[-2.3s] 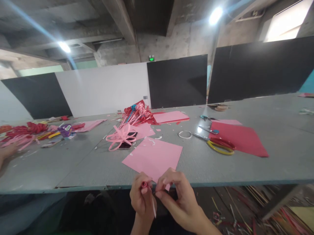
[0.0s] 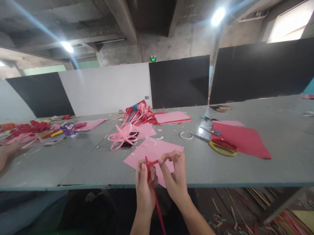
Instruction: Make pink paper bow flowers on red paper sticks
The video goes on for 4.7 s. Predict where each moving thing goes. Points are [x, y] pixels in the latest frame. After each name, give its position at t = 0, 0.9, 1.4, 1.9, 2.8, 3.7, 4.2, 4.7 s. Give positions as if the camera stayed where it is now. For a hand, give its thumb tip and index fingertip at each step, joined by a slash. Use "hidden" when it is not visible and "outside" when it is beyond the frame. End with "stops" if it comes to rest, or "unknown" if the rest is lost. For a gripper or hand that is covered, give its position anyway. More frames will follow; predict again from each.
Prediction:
red paper stick: [156, 197] [157, 196] [157, 194] [157, 194] [162, 195] [141, 154] [138, 134] [135, 127]
red and yellow handled scissors: [218, 144] [218, 144] [218, 144] [218, 144] [218, 144] [218, 144] [215, 142] [215, 131]
left hand: [144, 163]/[149, 167] [150, 161]/[151, 168] [151, 158]/[150, 163] [151, 158]/[152, 165] [161, 161]/[164, 166] [169, 156]/[174, 149] [159, 140]/[163, 129] [153, 124]/[155, 123]
right hand: [163, 160]/[168, 159] [160, 159]/[167, 158] [160, 159]/[168, 156] [158, 157]/[166, 156] [159, 171]/[159, 162] [186, 151]/[182, 142] [212, 143]/[220, 145] [208, 133]/[207, 136]

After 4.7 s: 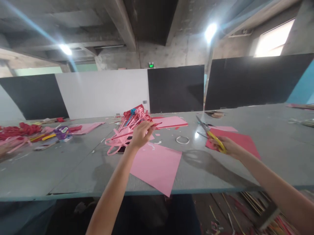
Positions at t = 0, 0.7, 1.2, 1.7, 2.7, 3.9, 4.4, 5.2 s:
red paper stick: [135, 132] [137, 138] [141, 139] [142, 138] [148, 137] [138, 130] [127, 106] [161, 149]
red and yellow handled scissors: [212, 136] [175, 144] [175, 143] [177, 141] [180, 138] [194, 128] [200, 129] [207, 142]
pink paper strip bow: [119, 140] [119, 140] [119, 140] [119, 140] [119, 140] [139, 152] [132, 146] [132, 146]
left hand: [154, 129]/[155, 129] [149, 133]/[150, 135] [154, 137]/[156, 136] [156, 135]/[158, 139] [164, 138]/[159, 142] [120, 102]/[118, 126] [114, 68]/[116, 80] [170, 117]/[173, 120]
right hand: [206, 139]/[205, 142] [169, 150]/[171, 137] [169, 150]/[172, 138] [170, 148]/[174, 138] [174, 140]/[176, 140] [189, 129]/[194, 129] [195, 130]/[199, 127] [186, 141]/[184, 140]

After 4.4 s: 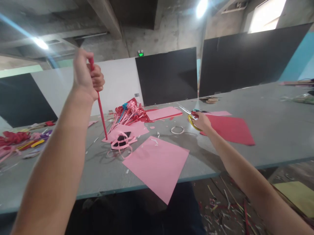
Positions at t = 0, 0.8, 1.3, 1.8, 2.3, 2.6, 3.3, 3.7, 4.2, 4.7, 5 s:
red paper stick: [99, 101] [146, 147] [145, 163] [160, 164] [168, 163] stops
red and yellow handled scissors: [192, 117] [200, 130] stops
thin white tape roll: [177, 130] [177, 130] [175, 129] [172, 126] [170, 128] [164, 127] [162, 130] [163, 132] [168, 133] [177, 131] hidden
left hand: [81, 56]/[86, 71] [158, 109]/[161, 112] [151, 118]/[152, 115] [153, 124]/[153, 123] [162, 128]/[162, 123] [166, 128]/[164, 123] [164, 128]/[159, 129] [168, 131]/[157, 130] [165, 128]/[156, 132] unknown
right hand: [188, 119]/[192, 116] [180, 131]/[178, 130] [178, 130]/[175, 131] [174, 128]/[171, 128] [169, 129]/[167, 129] [168, 130]/[164, 129] [168, 131]/[165, 133] [168, 133]/[166, 135] [169, 128]/[168, 133] [175, 135]/[175, 132] [167, 137]/[164, 129]

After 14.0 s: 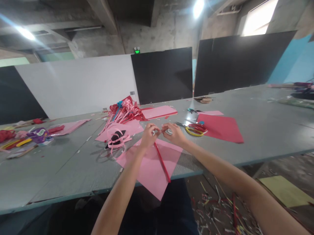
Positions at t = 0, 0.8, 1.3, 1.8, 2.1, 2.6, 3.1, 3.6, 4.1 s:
red paper stick: [162, 161] [162, 161] [162, 161] [162, 161] [162, 161] [162, 161] [162, 161] [160, 157] [146, 157]
left hand: [160, 131]/[160, 132] [160, 131]/[160, 133] [161, 130]/[161, 131] [161, 131]/[161, 131] [161, 132]/[161, 133] [159, 130]/[158, 131] [159, 130]/[158, 130] [150, 129]/[147, 127] [150, 127]/[148, 123]

